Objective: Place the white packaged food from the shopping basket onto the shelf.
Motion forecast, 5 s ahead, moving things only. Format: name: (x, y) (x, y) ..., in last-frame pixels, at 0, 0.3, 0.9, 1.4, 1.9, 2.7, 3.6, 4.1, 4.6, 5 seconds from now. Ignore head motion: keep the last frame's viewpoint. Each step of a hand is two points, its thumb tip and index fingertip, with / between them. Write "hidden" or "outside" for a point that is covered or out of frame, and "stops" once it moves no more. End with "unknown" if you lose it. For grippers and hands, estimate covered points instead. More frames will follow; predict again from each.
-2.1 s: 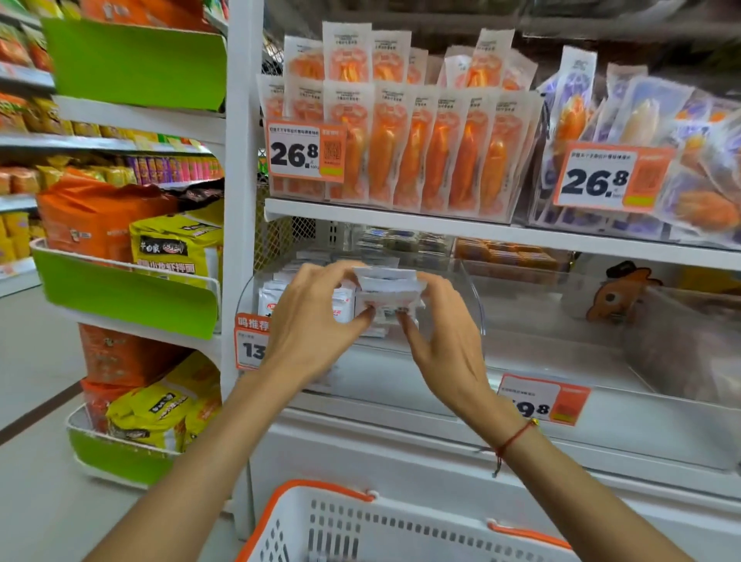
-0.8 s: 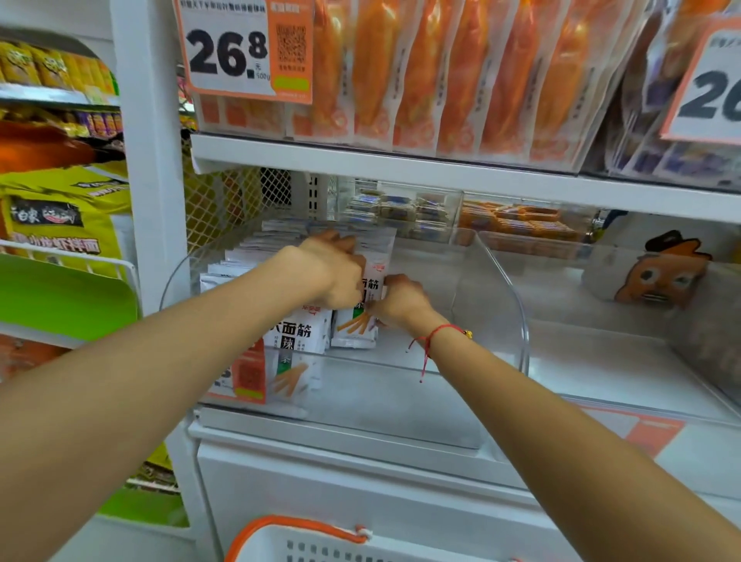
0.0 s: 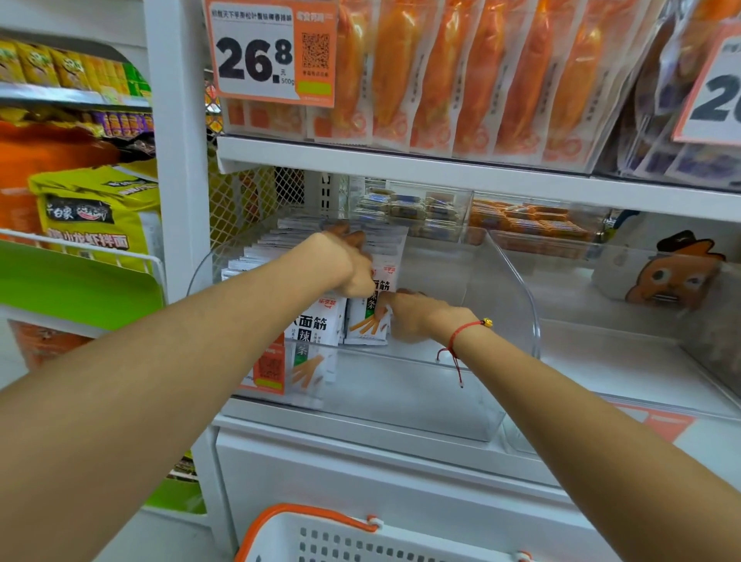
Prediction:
left hand: (369, 278)/(365, 257) (369, 277)/(369, 266) (374, 314)/(392, 294) outside outside outside outside outside outside outside
right hand: (397, 325)/(375, 314) (400, 328)/(374, 314) (434, 338)/(411, 334) outside outside outside outside outside outside outside

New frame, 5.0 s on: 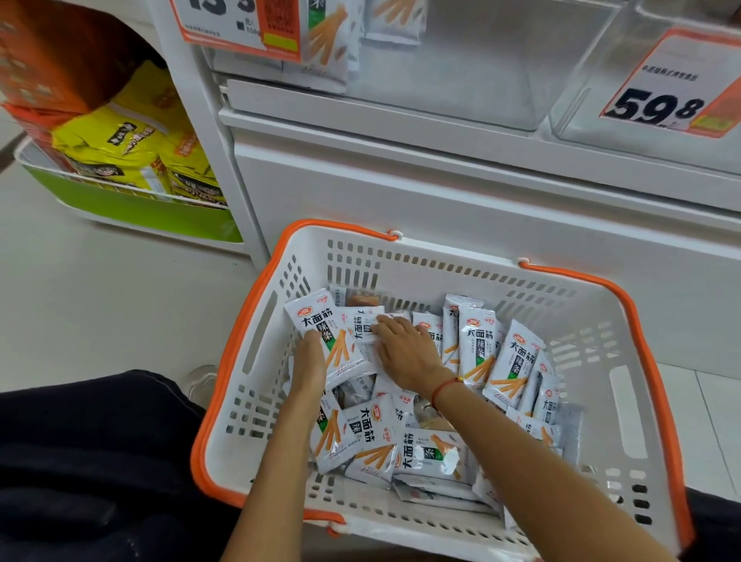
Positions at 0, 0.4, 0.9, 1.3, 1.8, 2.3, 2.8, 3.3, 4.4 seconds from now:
stack of white snack packets: (328, 337) (331, 334) (372, 338) (387, 342) (380, 340) (351, 331) (352, 332) (396, 349) (391, 296)
left hand: (318, 334)/(334, 338) (325, 335)/(328, 329) (370, 330)/(358, 316) (360, 324)/(368, 320) (375, 339)/(383, 335) (347, 331)/(357, 328) (345, 327)/(355, 324) (377, 334)/(395, 344) (402, 280)/(390, 277)
right hand: (378, 339)/(374, 323) (397, 335)/(398, 323) (408, 334)/(415, 333) (395, 344)/(404, 335) (396, 332)/(395, 329) (448, 354)/(420, 348) (453, 364)/(438, 355) (409, 325)/(417, 324) (394, 312)/(388, 282)

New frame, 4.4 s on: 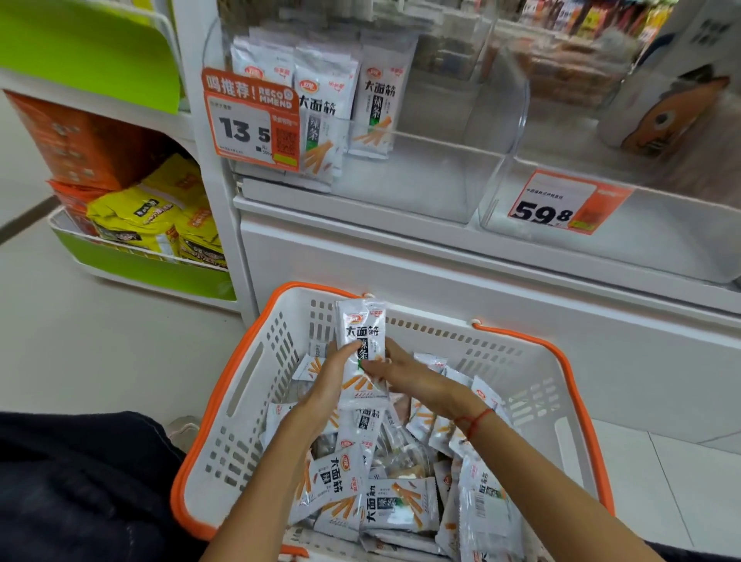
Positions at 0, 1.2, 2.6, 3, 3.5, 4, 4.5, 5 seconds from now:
stack of white snack packets: (361, 346) (399, 69) (373, 125) (372, 130) (376, 125) (371, 118) stops
left hand: (369, 332)/(362, 331) (389, 64)/outside (370, 95)/(372, 97) (370, 100)/(372, 101) (376, 86)/(394, 75) (354, 214)/(366, 208) (308, 411)/(310, 428) (319, 464)/(277, 461)
right hand: (362, 359)/(360, 334) (405, 81)/(422, 28) (383, 132)/(383, 143) (400, 128)/(371, 129) (412, 125)/(391, 112) (422, 240)/(403, 239) (367, 437)/(363, 429) (349, 467)/(361, 446)

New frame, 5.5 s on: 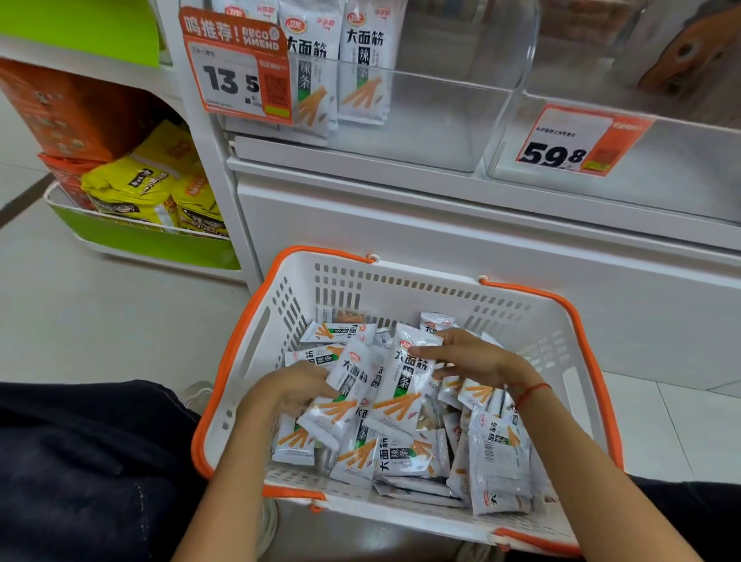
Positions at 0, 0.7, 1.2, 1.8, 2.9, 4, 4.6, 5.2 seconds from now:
stack of white snack packets: (342, 392) (373, 369) (305, 340) (310, 345) (333, 346) (374, 356) (373, 338) (385, 131)
left hand: (340, 395)/(340, 388) (377, 363)/(371, 355) (301, 338)/(298, 336) (298, 341)/(306, 343) (325, 338)/(335, 337) (352, 348)/(373, 351) (366, 326)/(381, 328) (389, 130)/(395, 101)
right hand: (411, 354)/(414, 363) (374, 333)/(391, 323) (337, 369)/(328, 348) (390, 359)/(385, 357) (382, 366)/(403, 365) (377, 331)/(388, 321) (382, 305)/(377, 299) (400, 137)/(406, 65)

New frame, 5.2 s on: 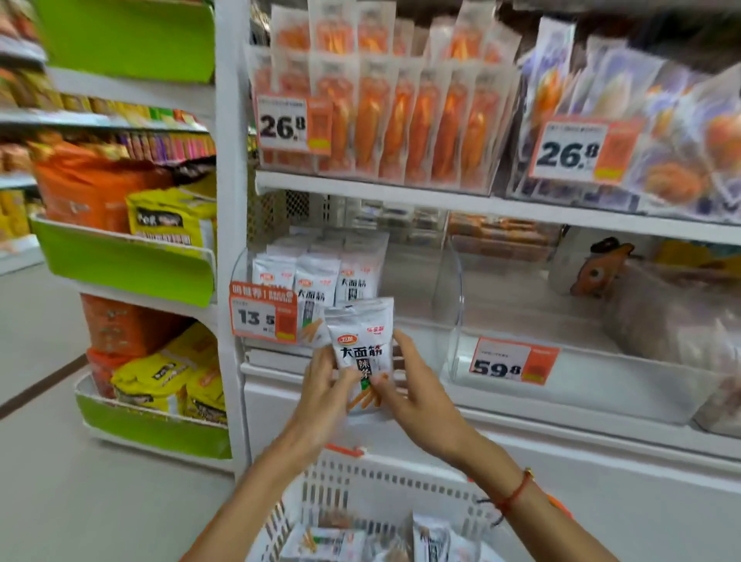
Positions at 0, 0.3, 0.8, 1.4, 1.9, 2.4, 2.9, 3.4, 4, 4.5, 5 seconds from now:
stack of white snack packets: (362, 353) (367, 264) (360, 280) (353, 306) (351, 310) (353, 304) (350, 294) stops
stack of white snack packets: hidden hidden hidden hidden hidden hidden outside outside (371, 561) (364, 558) outside
left hand: (361, 360)/(366, 341) (369, 281)/(358, 224) (357, 278)/(346, 232) (345, 290)/(348, 238) (347, 286)/(353, 247) (347, 270)/(350, 240) (344, 423)/(349, 409) outside/(355, 560) outside/(357, 556) (355, 556)/(365, 552) outside
right hand: (368, 368)/(371, 323) (380, 281)/(387, 241) (365, 290)/(372, 267) (356, 307)/(366, 305) (357, 307)/(362, 303) (369, 295)/(373, 276) (393, 449)/(384, 448) outside/(426, 556) outside outside/(418, 559) outside

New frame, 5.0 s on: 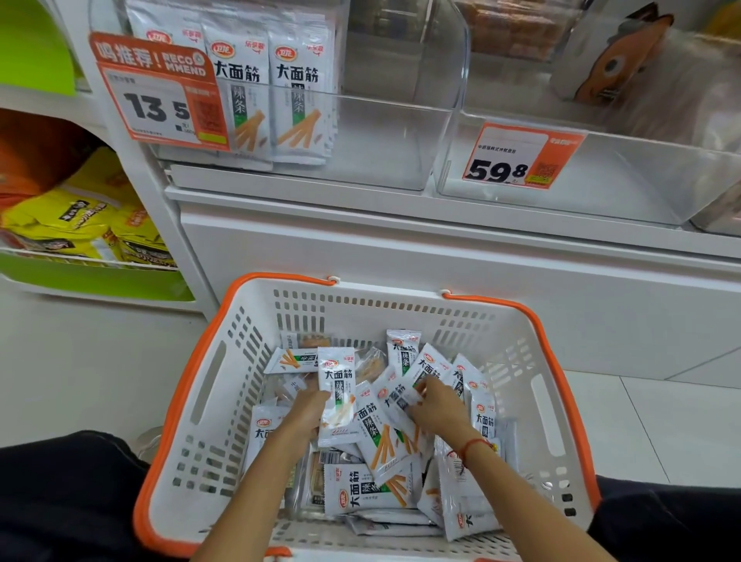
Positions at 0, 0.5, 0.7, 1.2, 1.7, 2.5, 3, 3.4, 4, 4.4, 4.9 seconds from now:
stack of white snack packets: (337, 394) (357, 374) (350, 372) (316, 366) (320, 369) (333, 319) (285, 52) outside (281, 65) (287, 69) (293, 73)
left hand: (328, 396)/(338, 390) (350, 362)/(357, 366) (349, 367)/(361, 366) (319, 373)/(330, 372) (310, 363)/(320, 365) (330, 330)/(334, 321) (288, 120)/(306, 95) outside (275, 52)/(262, 20) (273, 24)/(273, 6) (274, 22)/outside
right hand: (411, 404)/(418, 391) (373, 367)/(373, 362) (360, 377)/(365, 367) (367, 418)/(380, 402) (393, 353)/(395, 346) (343, 330)/(355, 307) (305, 118)/(303, 82) (297, 13)/outside (311, 97)/(313, 96) (322, 85)/(326, 89) (324, 86)/(326, 94)

